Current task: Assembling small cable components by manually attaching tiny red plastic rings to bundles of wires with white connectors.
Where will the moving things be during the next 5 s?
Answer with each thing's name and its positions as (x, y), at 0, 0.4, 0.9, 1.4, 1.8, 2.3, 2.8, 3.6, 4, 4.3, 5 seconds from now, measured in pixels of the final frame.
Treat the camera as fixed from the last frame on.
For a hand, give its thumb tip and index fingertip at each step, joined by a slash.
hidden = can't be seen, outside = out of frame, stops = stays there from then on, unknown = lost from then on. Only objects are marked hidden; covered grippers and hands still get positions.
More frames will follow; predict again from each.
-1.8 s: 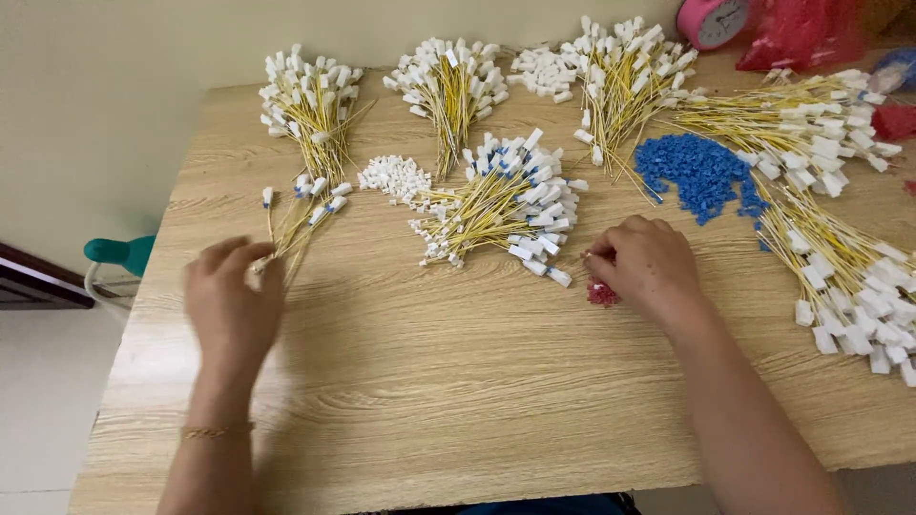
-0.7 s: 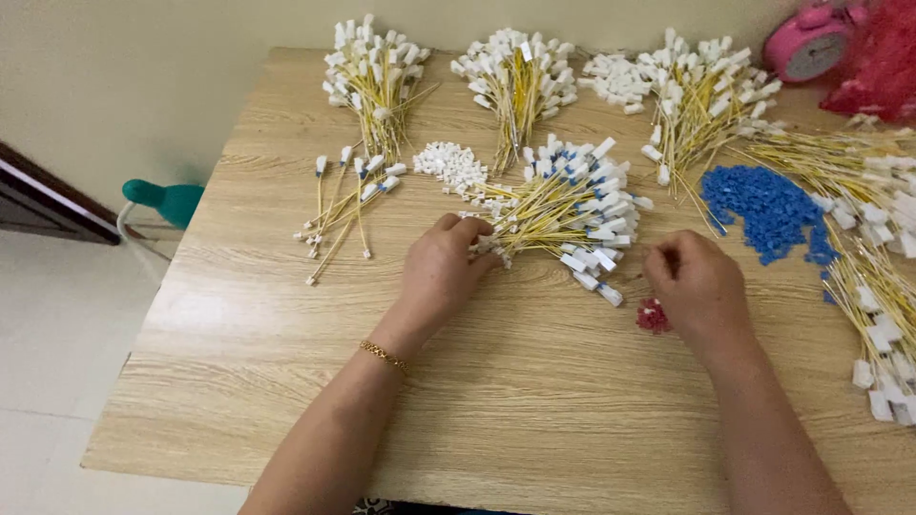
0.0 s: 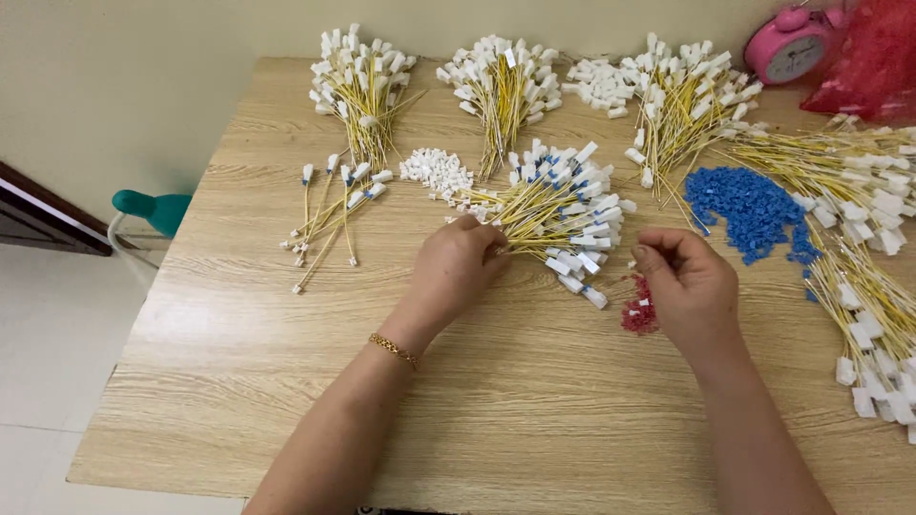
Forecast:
yellow wire with white connector: (532, 250) (540, 247) (563, 254) (564, 259) (569, 260) (556, 255) (341, 218) (341, 218) hidden hidden hidden
left hand: (506, 256)/(502, 243) (511, 238)/(510, 228) (523, 249)/(525, 235) (526, 263)/(527, 238) (531, 260)/(536, 229) (504, 246)/(511, 221) (288, 250)/(288, 238) (495, 258)/(485, 249) (496, 232)/(496, 220) (506, 240)/(510, 232) (492, 228)/(492, 225)
right hand: (640, 252)/(641, 241) (576, 256)/(573, 244) (548, 253)/(545, 240) (552, 267)/(555, 254) (562, 270)/(553, 253) (548, 256)/(545, 237) (655, 277)/(657, 267) (636, 280)/(645, 273) (636, 253)/(644, 249) (570, 249)/(561, 239) (555, 257)/(551, 240)

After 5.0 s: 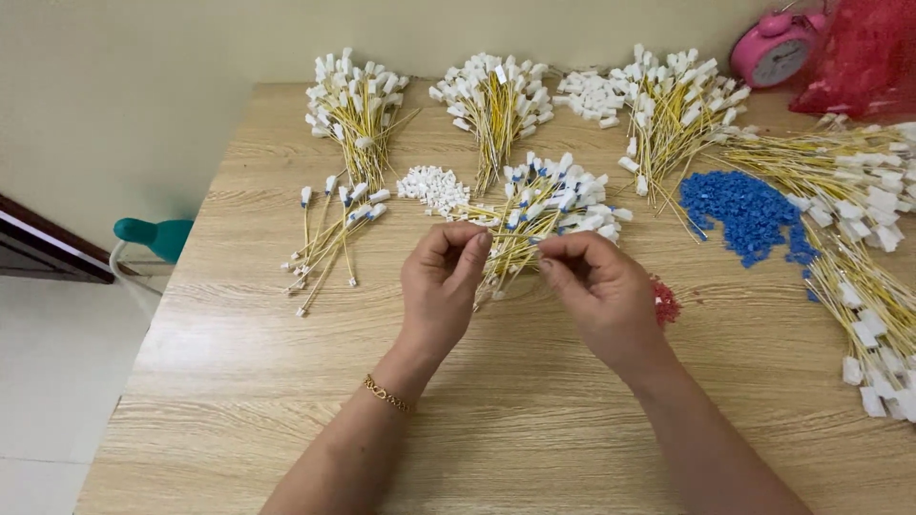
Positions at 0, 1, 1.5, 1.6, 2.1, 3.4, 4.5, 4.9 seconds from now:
yellow wire with white connector: (512, 252) (543, 272) (544, 270) (546, 269) (539, 205) (332, 246) hidden hidden
yellow wire with white connector: hidden hidden hidden hidden hidden hidden (538, 252) (515, 244)
left hand: (484, 241)/(485, 238) (511, 267)/(511, 255) (514, 268)/(512, 251) (518, 268)/(517, 255) (531, 170)/(532, 158) (311, 280)/(303, 261) (507, 238)/(509, 228) (465, 227)/(467, 214)
right hand: (547, 268)/(542, 251) (534, 280)/(533, 269) (537, 279)/(532, 268) (537, 277)/(530, 267) (657, 226)/(654, 214) (568, 234)/(575, 233) (725, 302)/(728, 288) (712, 301)/(719, 292)

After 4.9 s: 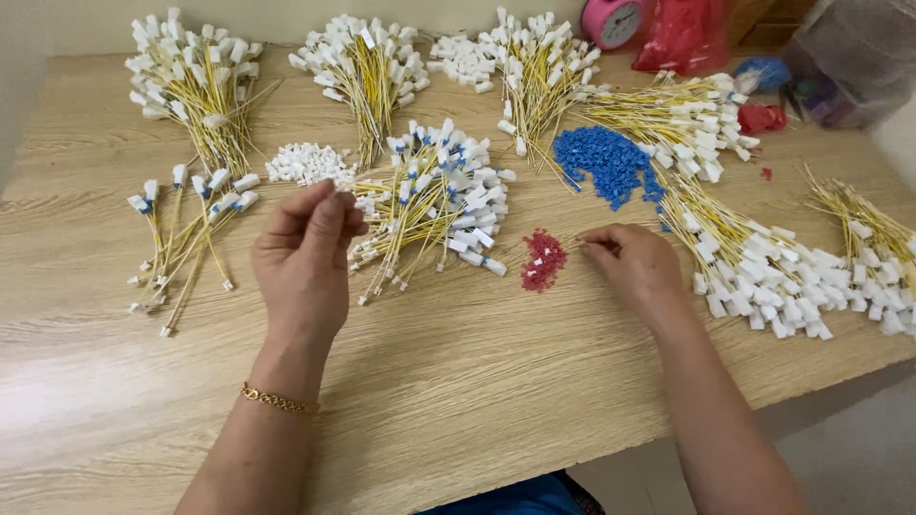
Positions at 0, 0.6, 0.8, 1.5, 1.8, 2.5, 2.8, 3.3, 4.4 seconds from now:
yellow wire with white connector: (394, 217) (401, 232) (403, 226) (423, 233) (408, 222) (432, 242) (435, 246) (435, 249) (188, 236)
left hand: (336, 206)/(336, 191) (359, 226)/(357, 219) (361, 222)/(359, 218) (375, 224)/(379, 212) (377, 226)/(376, 208) (400, 244)/(393, 217) (403, 250)/(396, 218) (402, 253)/(396, 212) (185, 259)/(168, 246)
right hand: (586, 249)/(591, 240) (580, 248)/(589, 245) (587, 246)/(595, 240) (507, 236)/(505, 227) (414, 226)/(405, 212) (415, 248)/(415, 233) (413, 255)/(415, 241) (423, 255)/(415, 248) (587, 241)/(593, 234)

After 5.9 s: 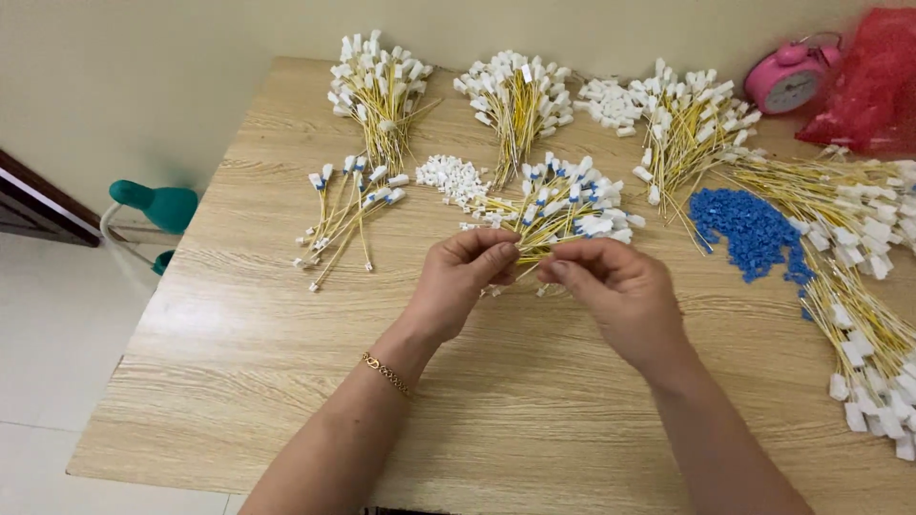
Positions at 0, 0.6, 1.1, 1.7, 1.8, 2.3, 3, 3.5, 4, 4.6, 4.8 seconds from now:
yellow wire with white connector: (550, 249) (549, 267) (549, 268) (551, 270) (552, 270) (506, 208) (341, 211) hidden hidden hidden hidden
yellow wire with white connector: hidden hidden hidden hidden hidden hidden hidden (513, 242) (523, 233) (519, 225) (539, 229)
left hand: (509, 247)/(516, 241) (507, 256)/(507, 238) (512, 261)/(512, 240) (514, 265)/(514, 239) (518, 267)/(517, 242) (459, 165)/(460, 149) (341, 243)/(327, 220) (490, 289)/(473, 275) (489, 250)/(479, 242) (483, 227)/(494, 205) (500, 223)/(506, 217)
right hand: (565, 269)/(559, 254) (534, 262)/(537, 251) (532, 270)/(536, 258) (539, 273)/(533, 263) (539, 271)/(534, 263) (632, 247)/(635, 227) (689, 315)/(691, 305) (695, 322)/(692, 309) (694, 334)/(703, 325) (694, 295)/(699, 290) (627, 257)/(623, 246)

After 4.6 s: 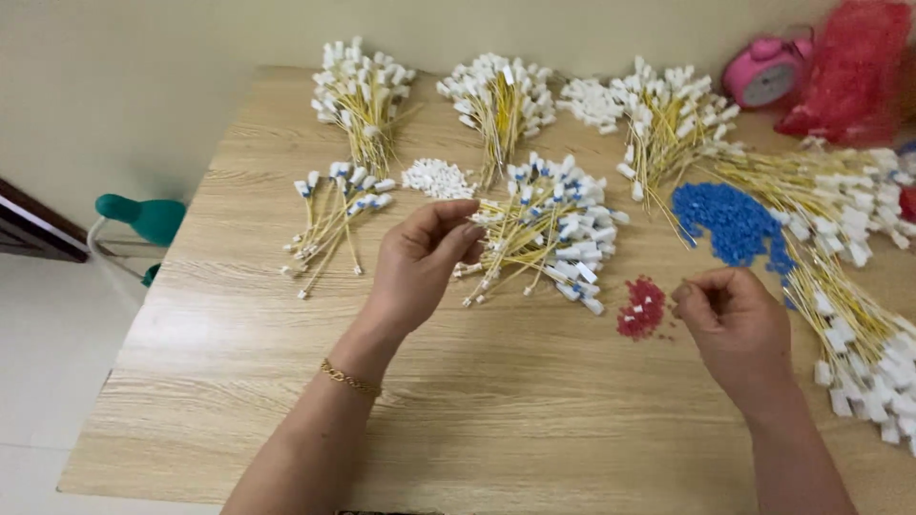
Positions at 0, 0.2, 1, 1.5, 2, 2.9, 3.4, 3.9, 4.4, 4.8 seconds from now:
yellow wire with white connector: (508, 229) (529, 232) (523, 248) (538, 264) (542, 271) (504, 235) (341, 221) hidden hidden hidden
yellow wire with white connector: hidden hidden hidden hidden hidden hidden hidden hidden (502, 250) (514, 231)
left hand: (473, 231)/(483, 209) (490, 227)/(496, 221) (488, 244)/(489, 237) (499, 256)/(502, 247) (505, 265)/(508, 238) (457, 224)/(456, 196) (306, 241)/(300, 231) (468, 296)/(450, 285) (476, 294)/(462, 286) (480, 235)/(478, 232)
right hand: (681, 295)/(687, 289) (615, 258)/(611, 247) (533, 252)/(528, 237) (520, 261)/(526, 251) (523, 271)/(526, 261) (550, 247)/(548, 227) (717, 337)/(720, 318) (673, 337)/(683, 327) (681, 325)/(689, 318) (609, 281)/(601, 268)

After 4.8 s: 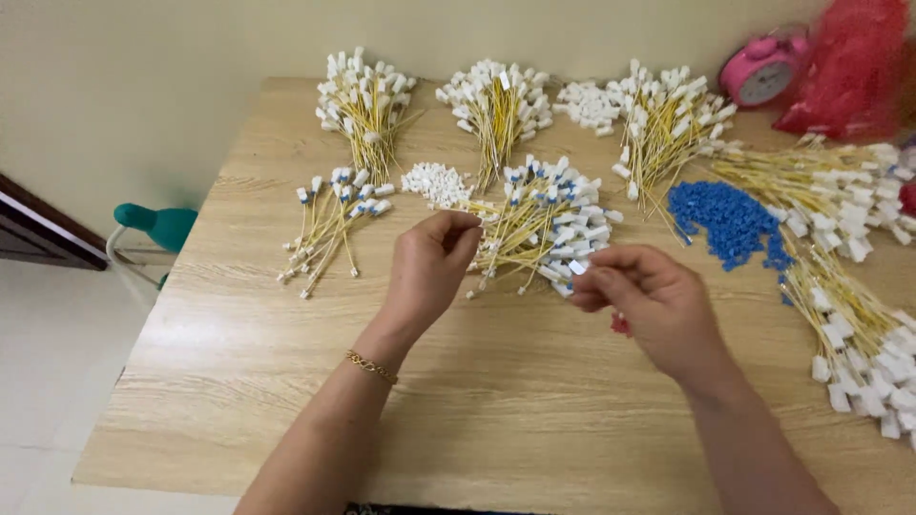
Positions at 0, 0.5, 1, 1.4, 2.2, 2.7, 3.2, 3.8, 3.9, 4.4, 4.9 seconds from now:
yellow wire with white connector: (512, 229) (526, 246) (549, 274) (550, 277) (551, 274) (321, 221) hidden hidden hidden hidden hidden
yellow wire with white connector: hidden hidden hidden hidden hidden hidden hidden (509, 254) (507, 251) (530, 255) (527, 264)
left hand: (477, 234)/(476, 230) (488, 242)/(488, 223) (514, 267)/(515, 239) (516, 269)/(519, 237) (519, 268)/(523, 234) (283, 222)/(274, 206) (450, 267)/(442, 259) (477, 261)/(468, 252) (474, 245)/(468, 237) (491, 251)/(497, 239) (489, 251)/(498, 254)
right hand: (605, 275)/(597, 263) (535, 265)/(529, 257) (531, 273)/(532, 259) (530, 277)/(532, 267) (536, 273)/(533, 267) (698, 299)/(698, 279) (677, 324)/(685, 313) (670, 310)/(681, 307) (669, 304)/(678, 299) (552, 260)/(545, 251) (525, 269)/(524, 257)

